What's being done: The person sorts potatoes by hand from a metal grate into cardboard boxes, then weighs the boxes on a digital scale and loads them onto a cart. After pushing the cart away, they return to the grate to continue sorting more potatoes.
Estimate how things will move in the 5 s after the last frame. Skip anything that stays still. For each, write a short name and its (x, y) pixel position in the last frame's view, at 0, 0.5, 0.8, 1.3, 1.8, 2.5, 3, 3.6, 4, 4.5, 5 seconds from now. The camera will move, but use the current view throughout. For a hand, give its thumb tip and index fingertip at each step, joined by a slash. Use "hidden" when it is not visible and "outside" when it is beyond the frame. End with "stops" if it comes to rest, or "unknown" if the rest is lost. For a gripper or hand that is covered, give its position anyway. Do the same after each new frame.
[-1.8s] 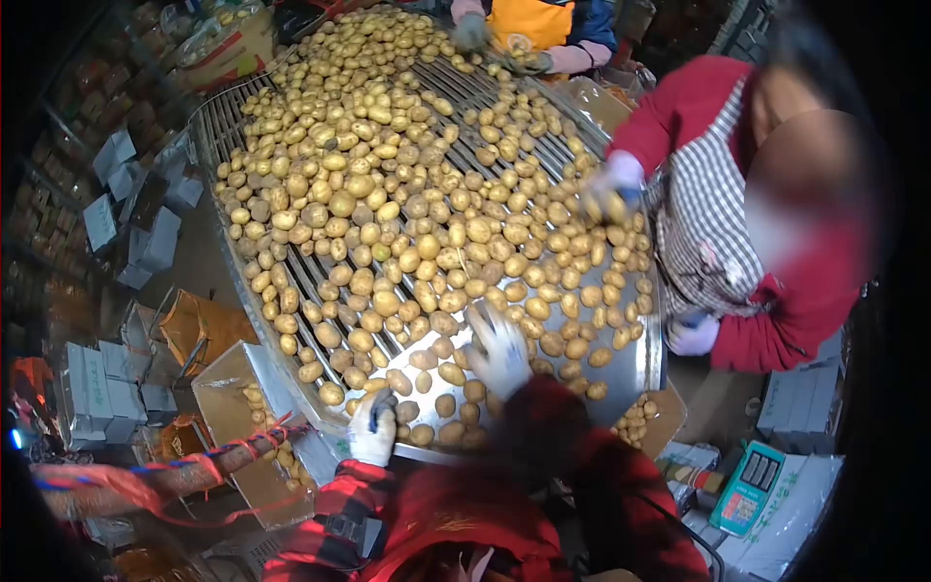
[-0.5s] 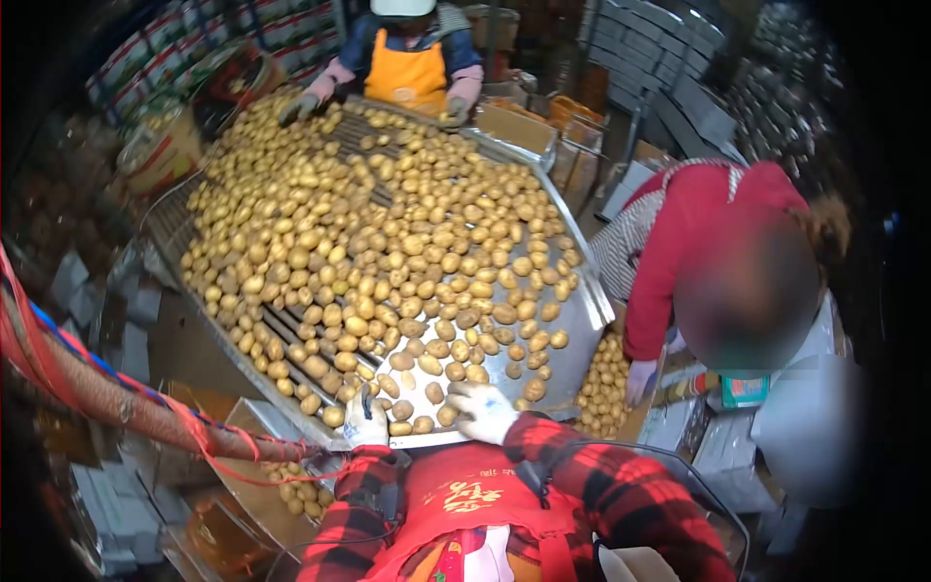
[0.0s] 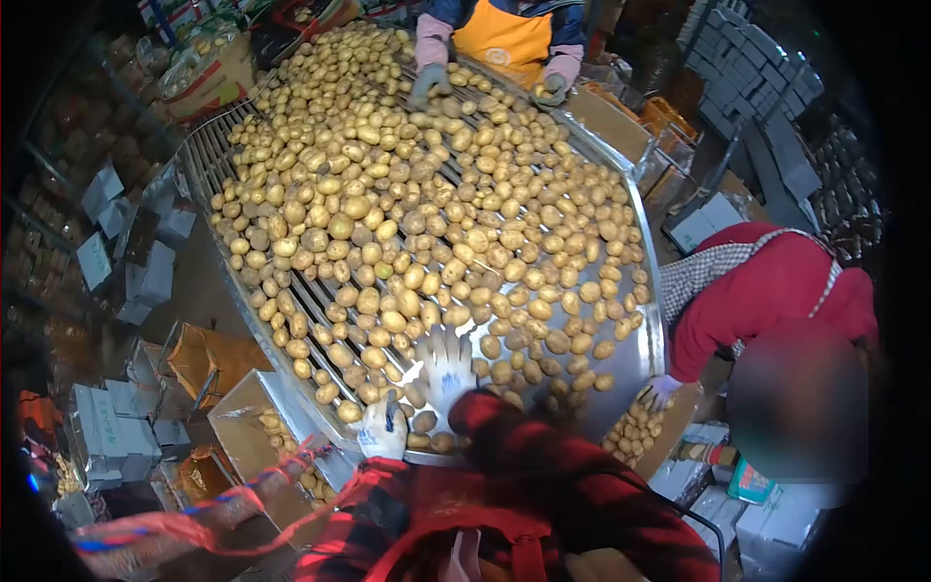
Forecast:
pair of large potatoes: hidden hidden hidden hidden hidden (350, 237) (447, 386) (371, 544) (321, 551) (201, 514) hidden
oval yellow potato: hidden hidden hidden hidden hidden hidden (404, 441) (295, 527) (266, 554) (292, 578) (289, 532)
left hand: (395, 413)/(390, 394) (394, 410)/(391, 394) (397, 411)/(394, 401) (348, 371)/(367, 357) (386, 413)/(387, 397) (376, 410)/(377, 394) (394, 405)/(417, 397) (272, 515)/(279, 504) (252, 556)/(256, 543) (278, 577)/(279, 570) (268, 543)/(279, 520)
right hand: (418, 382)/(421, 347) (442, 271)/(437, 257) (442, 300)/(444, 277) (368, 323)/(359, 298) (358, 238)/(337, 223) (338, 235)/(331, 240) (440, 388)/(409, 380) (377, 538)/(347, 514) (307, 535)/(301, 535) (211, 509)/(219, 501) (306, 540)/(280, 518)

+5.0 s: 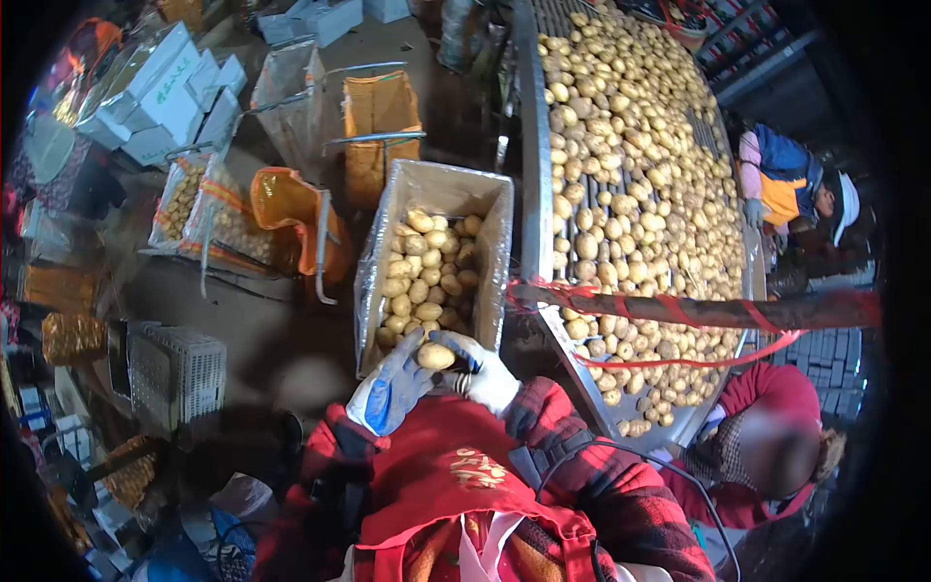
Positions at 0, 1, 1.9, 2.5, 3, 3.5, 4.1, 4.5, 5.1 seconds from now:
oval yellow potato: (435, 356) (505, 314) (487, 257) hidden hidden hidden hidden hidden hidden
elongated yellow potato: hidden hidden (442, 216) (337, 234) hidden hidden hidden hidden hidden
left hand: (398, 353)/(423, 333) (421, 246)/(423, 236) (447, 210)/(456, 206) (315, 219)/(341, 219) (383, 158)/(401, 158) (437, 309)/(436, 295) (421, 238)/(405, 213) (425, 249)/(409, 232) (403, 108)/(371, 92)
right hand: (441, 379)/(435, 333) (523, 309)/(495, 300) (517, 280)/(502, 271) (533, 354)/(518, 351) (565, 418)/(556, 411) (575, 427)/(570, 417) (559, 439)/(556, 432) (549, 451)/(550, 444) (539, 435)/(537, 424)

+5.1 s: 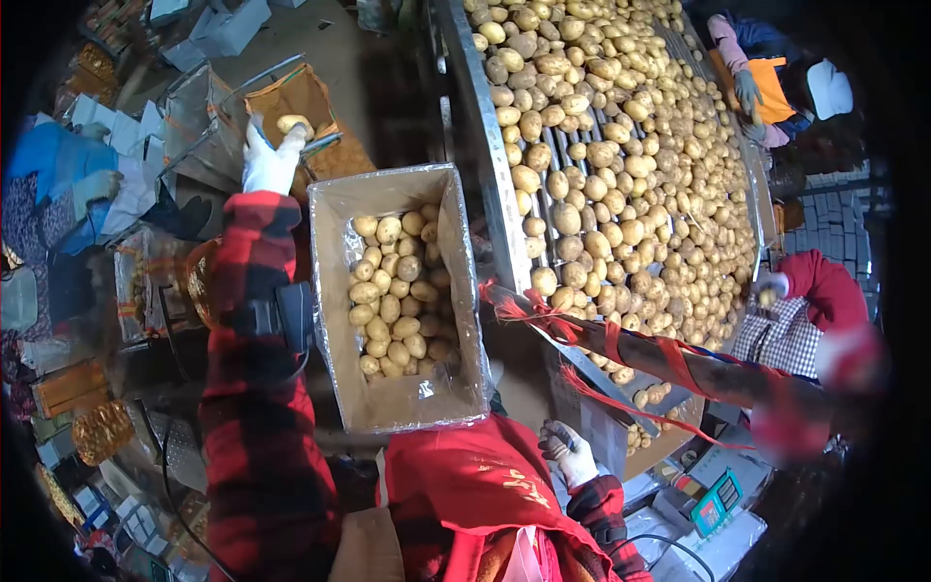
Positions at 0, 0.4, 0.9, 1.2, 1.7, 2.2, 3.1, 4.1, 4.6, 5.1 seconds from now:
plastic-lined cardboard box of small potatoes: (653, 432) (653, 432) (653, 432) (653, 432) (660, 426) (683, 434) (682, 428) (649, 412) (618, 501) (626, 553)
left hand: (295, 125)/(256, 118) (349, 234)/(346, 213) (619, 428)/(624, 411) (647, 444)/(644, 432) (612, 415)/(609, 414) (637, 445)/(636, 447) (653, 414)/(653, 410) (681, 375)/(686, 364) (666, 449)/(667, 434) (696, 492)/(695, 481)
right hand: (548, 439)/(546, 426) (564, 442)/(562, 428) (618, 455)/(615, 440) (607, 473)/(607, 466) (625, 475)/(616, 470) (668, 469)/(669, 467) (672, 457)/(669, 451) (613, 463)/(598, 460) (571, 552)/(561, 552) outside

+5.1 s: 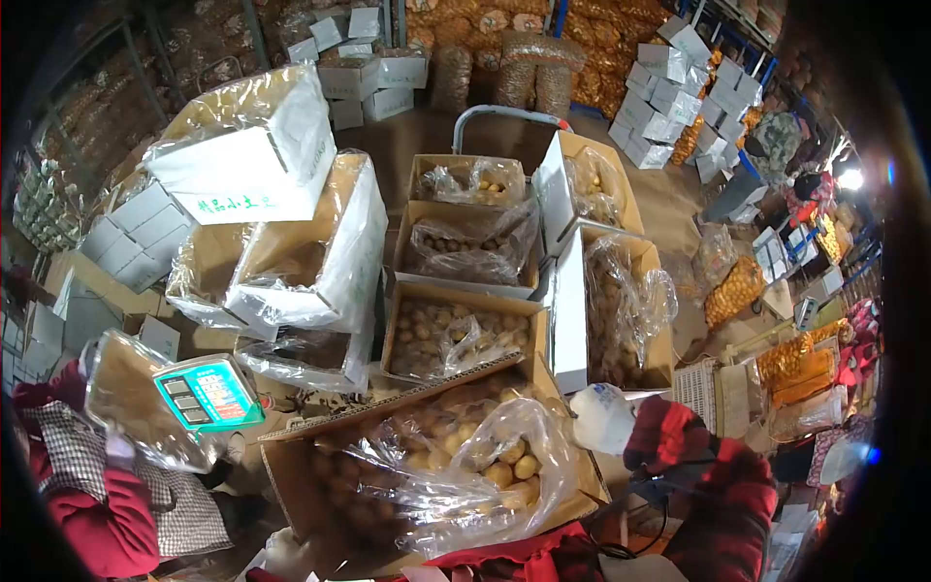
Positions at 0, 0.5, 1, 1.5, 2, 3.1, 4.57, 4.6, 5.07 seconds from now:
plastic-lined cardboard box of small potatoes: (433, 473) (442, 407) (486, 291) (490, 226) (474, 95) (451, 163) (472, 148) (469, 149) (463, 145)
left hand: (317, 536)/(316, 539) (307, 440)/(303, 443) (363, 306)/(346, 318) (385, 226)/(360, 231) (405, 95)/(396, 94) (367, 185)/(358, 186) (449, 129)/(441, 114) (459, 135)/(454, 120) (371, 397)/(364, 397)
right hand: (564, 423)/(576, 422) (601, 396)/(608, 404) (592, 331)/(606, 339) (597, 251)/(585, 267) (595, 140)/(585, 145) (500, 120)/(506, 126) (509, 169)/(517, 167) (509, 169)/(516, 167) (485, 144)/(487, 134)

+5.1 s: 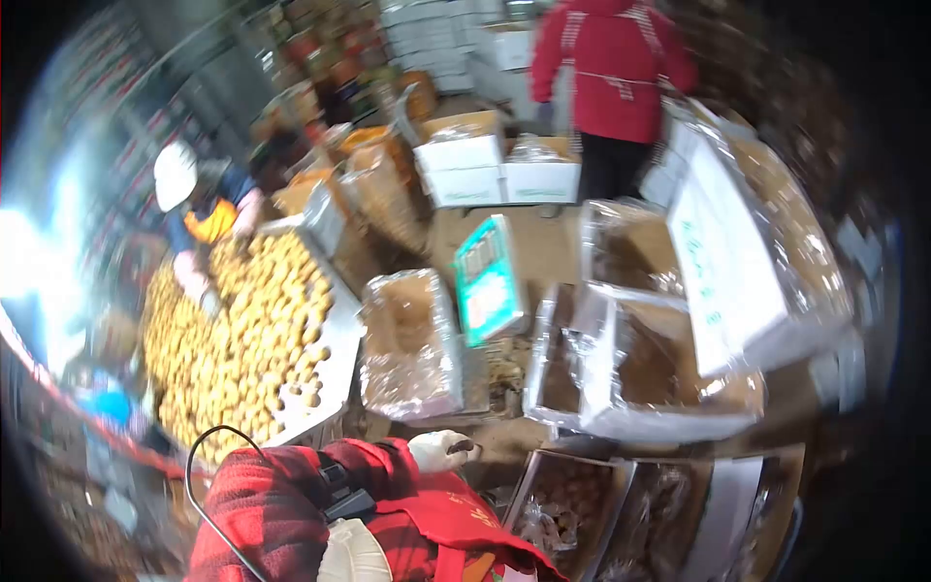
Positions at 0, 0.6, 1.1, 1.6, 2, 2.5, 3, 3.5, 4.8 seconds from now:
empty plastic-lined cardboard box: (410, 343) (410, 343) (398, 345) (316, 304) stops
left hand: (469, 460)/(474, 449) (347, 443)/(355, 439) (284, 442)/(293, 438) (281, 428)/(289, 423) (271, 405)/(276, 399) (255, 423)/(259, 420) (253, 437)/(237, 426) (238, 419)/(230, 408) (230, 438)/(225, 437)
right hand: (750, 543)/(763, 542) (435, 441)/(435, 410) (387, 416)/(392, 415) (283, 362)/(278, 351) (287, 371)/(275, 362) (276, 347)/(271, 329) (235, 381)/(233, 362) (275, 347)/(270, 338) (227, 345)/(220, 327)

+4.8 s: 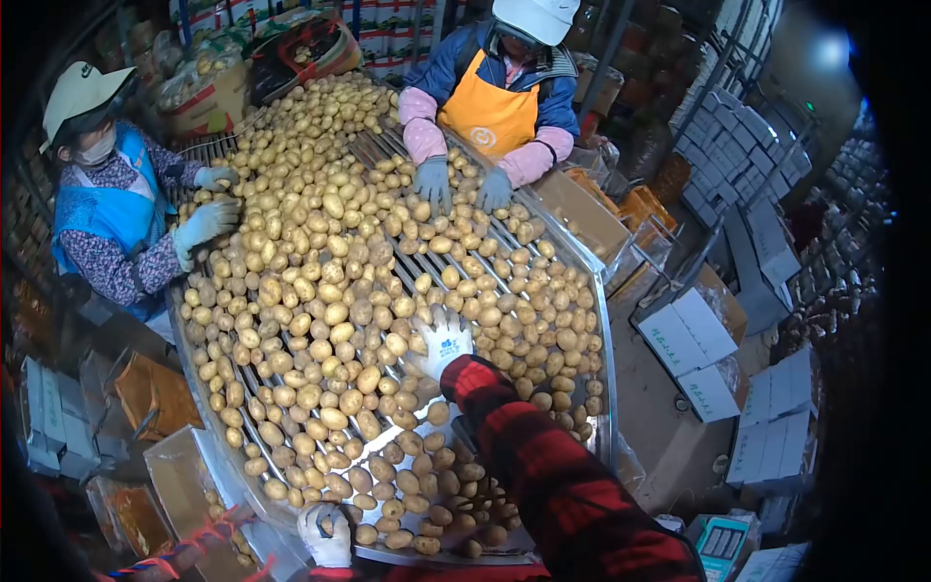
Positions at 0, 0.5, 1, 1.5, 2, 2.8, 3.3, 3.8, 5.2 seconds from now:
left hand: (337, 517)/(326, 509) (340, 507)/(330, 497) (340, 504)/(330, 493) (340, 507)/(329, 493) (340, 506)/(328, 493) (341, 506)/(328, 492) (342, 504)/(330, 492) (341, 503)/(328, 492) (333, 531)/(367, 519)
right hand: (409, 358)/(414, 318) (381, 390)/(385, 352) (500, 331)/(513, 305) (424, 443)/(426, 403) (491, 423)/(502, 389) (501, 347)/(492, 323) (484, 352)/(495, 341) (428, 438)/(407, 424) (391, 400)/(373, 379)

